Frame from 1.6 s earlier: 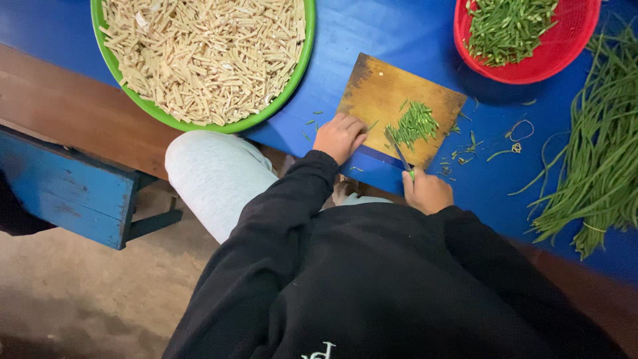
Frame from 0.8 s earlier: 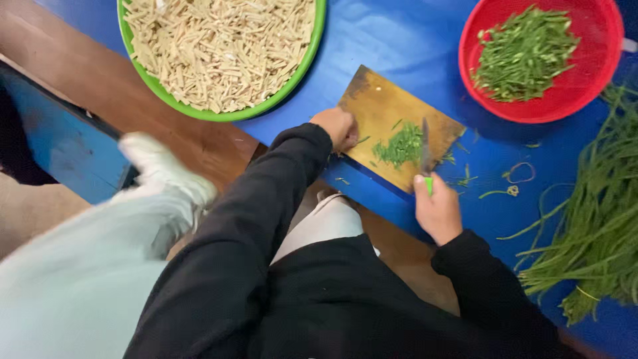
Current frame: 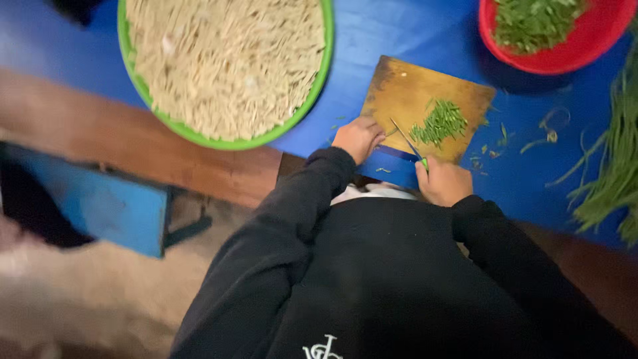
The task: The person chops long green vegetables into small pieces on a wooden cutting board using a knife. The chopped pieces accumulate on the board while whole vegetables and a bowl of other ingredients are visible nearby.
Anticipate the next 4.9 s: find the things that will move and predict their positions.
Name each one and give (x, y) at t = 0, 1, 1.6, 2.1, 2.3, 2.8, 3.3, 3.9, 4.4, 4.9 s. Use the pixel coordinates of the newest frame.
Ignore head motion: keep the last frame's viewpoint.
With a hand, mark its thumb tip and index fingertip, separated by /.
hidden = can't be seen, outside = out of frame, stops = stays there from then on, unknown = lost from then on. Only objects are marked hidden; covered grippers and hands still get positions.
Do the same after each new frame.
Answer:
green-handled knife: (415, 151) (410, 182) (447, 172) (557, 202) (582, 209) outside hidden hidden (497, 133) (408, 103)
wooden cutting board: (427, 112) (427, 112) (427, 112) (423, 125) (407, 121) (401, 106) stops
long green bean: hidden hidden hidden hidden hidden hidden hidden outside (388, 185) (368, 163)
left hand: (380, 143)/(377, 141) (364, 138)/(361, 137) (365, 156)/(361, 140) (463, 161)/(479, 96) (449, 160)/(463, 101) (463, 197)/(466, 187) (498, 192)/(496, 189) (537, 224)/(529, 163) (354, 192)/(347, 197) (351, 172)/(344, 179)
right hand: (417, 166)/(428, 173) (413, 197)/(422, 199) (448, 182)/(455, 194) (550, 220)/(539, 237) (574, 225)/(562, 239) outside outside outside (474, 180)/(490, 180) (398, 153)/(413, 150)

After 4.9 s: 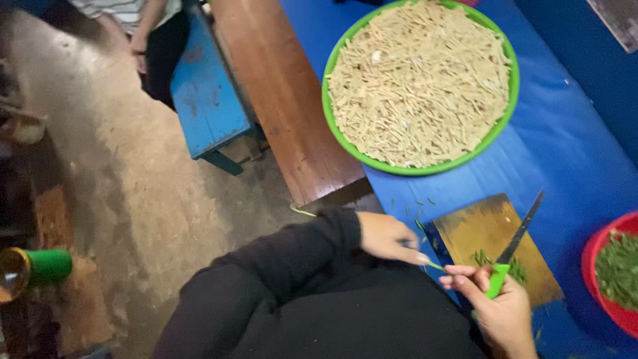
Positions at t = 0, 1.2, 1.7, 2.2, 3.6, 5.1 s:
green-handled knife: (507, 254) (470, 272) (452, 271) (443, 283) (472, 292) (459, 276)
long green bean: (435, 266) (446, 228) (454, 234) (452, 224) (475, 245) (471, 237)
left hand: (423, 264)/(405, 260) (440, 225)/(440, 219) (445, 231)/(439, 229) (446, 217)/(442, 216) (469, 236)/(472, 234) (449, 228)/(468, 228)
right hand: (462, 281)/(478, 292) (459, 287)/(457, 290) (443, 287)/(446, 300) (435, 303)/(439, 314) (463, 302)/(462, 306) (453, 295)/(452, 308)

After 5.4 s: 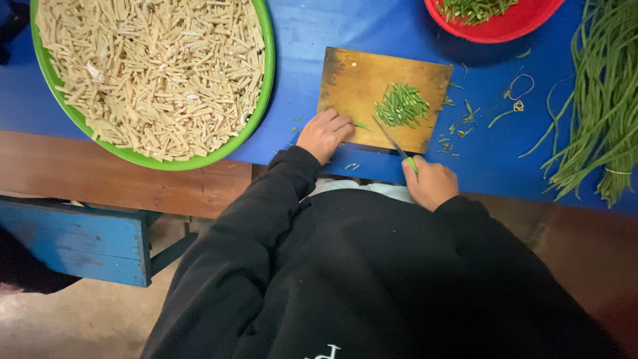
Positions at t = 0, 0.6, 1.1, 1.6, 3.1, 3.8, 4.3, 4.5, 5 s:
left hand: (345, 137)/(349, 131) (339, 136)/(345, 126) (337, 136)/(345, 127) (347, 135)/(356, 127) (342, 133)/(349, 127) (345, 134)/(349, 130) (335, 133)/(340, 126) (335, 136)/(342, 128) (350, 127)/(358, 119)

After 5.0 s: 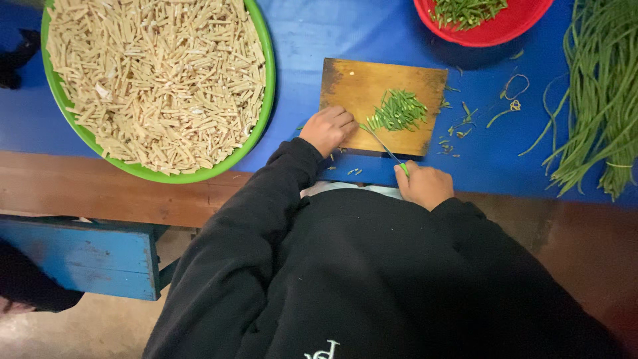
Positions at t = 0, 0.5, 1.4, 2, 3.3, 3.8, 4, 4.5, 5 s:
green-handled knife: (391, 154) (379, 140) (388, 156) (387, 156) (389, 151) (383, 147) (377, 142) (394, 152) (390, 153)
right hand: (399, 168)/(410, 174) (388, 156)/(400, 162) (395, 170)/(407, 174) (394, 170)/(407, 176) (396, 165)/(409, 171) (390, 161)/(404, 166) (387, 159)/(400, 162) (400, 168)/(411, 177) (396, 165)/(411, 170)

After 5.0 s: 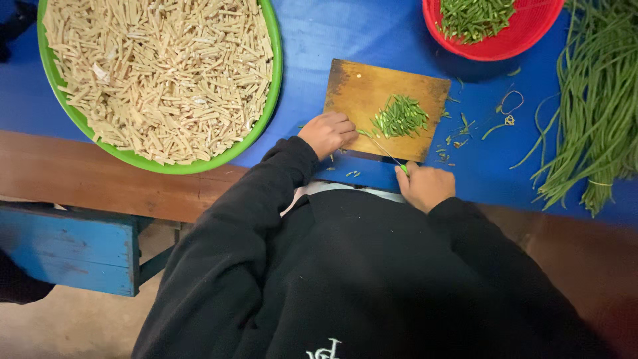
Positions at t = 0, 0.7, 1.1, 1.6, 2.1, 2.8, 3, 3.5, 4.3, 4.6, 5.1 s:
green-handled knife: (392, 157) (384, 151) (382, 154) (388, 155) (384, 154) (390, 150) (386, 147) (386, 141) (389, 147) (394, 138) (392, 143)
left hand: (344, 140)/(353, 133) (341, 134)/(351, 125) (330, 137)/(343, 130) (339, 136)/(344, 132) (338, 135)/(349, 128) (344, 133)/(353, 127) (342, 134)/(351, 127) (344, 134)/(355, 124) (354, 138)/(360, 132) (351, 132)/(361, 121) (345, 130)/(348, 123)
right hand: (398, 169)/(410, 175) (391, 166)/(404, 173) (390, 167)/(397, 175) (394, 168)/(405, 175) (390, 166)/(403, 175) (394, 165)/(402, 172) (391, 163)/(403, 169) (389, 156)/(400, 156) (369, 152)/(379, 150) (377, 147)/(386, 148) (400, 159)/(409, 159)

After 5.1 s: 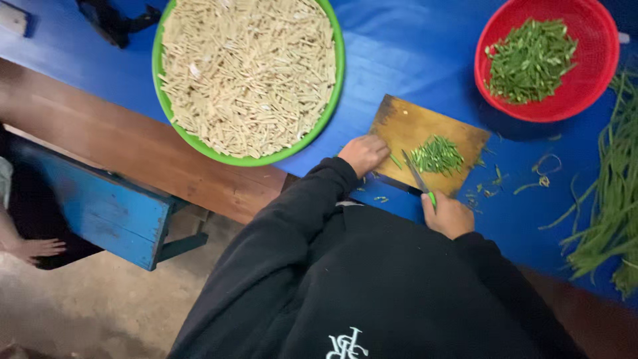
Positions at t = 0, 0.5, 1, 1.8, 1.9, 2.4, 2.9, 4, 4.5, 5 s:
green-handled knife: (420, 181) (412, 178) (412, 176) (433, 187) (404, 187) (416, 180) (406, 180) (407, 180) (408, 186) (402, 180)
long green bean: (395, 161) (393, 154) (395, 154) (393, 155) (393, 155) (392, 155) (389, 155) (381, 157) (389, 154) (387, 153)
left hand: (380, 158)/(384, 154) (379, 154)/(385, 149) (379, 151)/(386, 146) (400, 157)/(404, 152) (370, 169)/(372, 163) (383, 152)/(382, 149) (381, 157)/(379, 153) (363, 154)/(370, 148) (372, 155)/(378, 152) (371, 155)/(378, 152)
right hand: (425, 197)/(433, 199) (420, 197)/(430, 200) (419, 196)/(431, 198) (392, 203)/(400, 205) (402, 206)/(410, 207) (419, 198)/(429, 204) (413, 198)/(422, 201) (412, 200)/(421, 204) (414, 203)/(423, 208) (408, 198)/(417, 201)

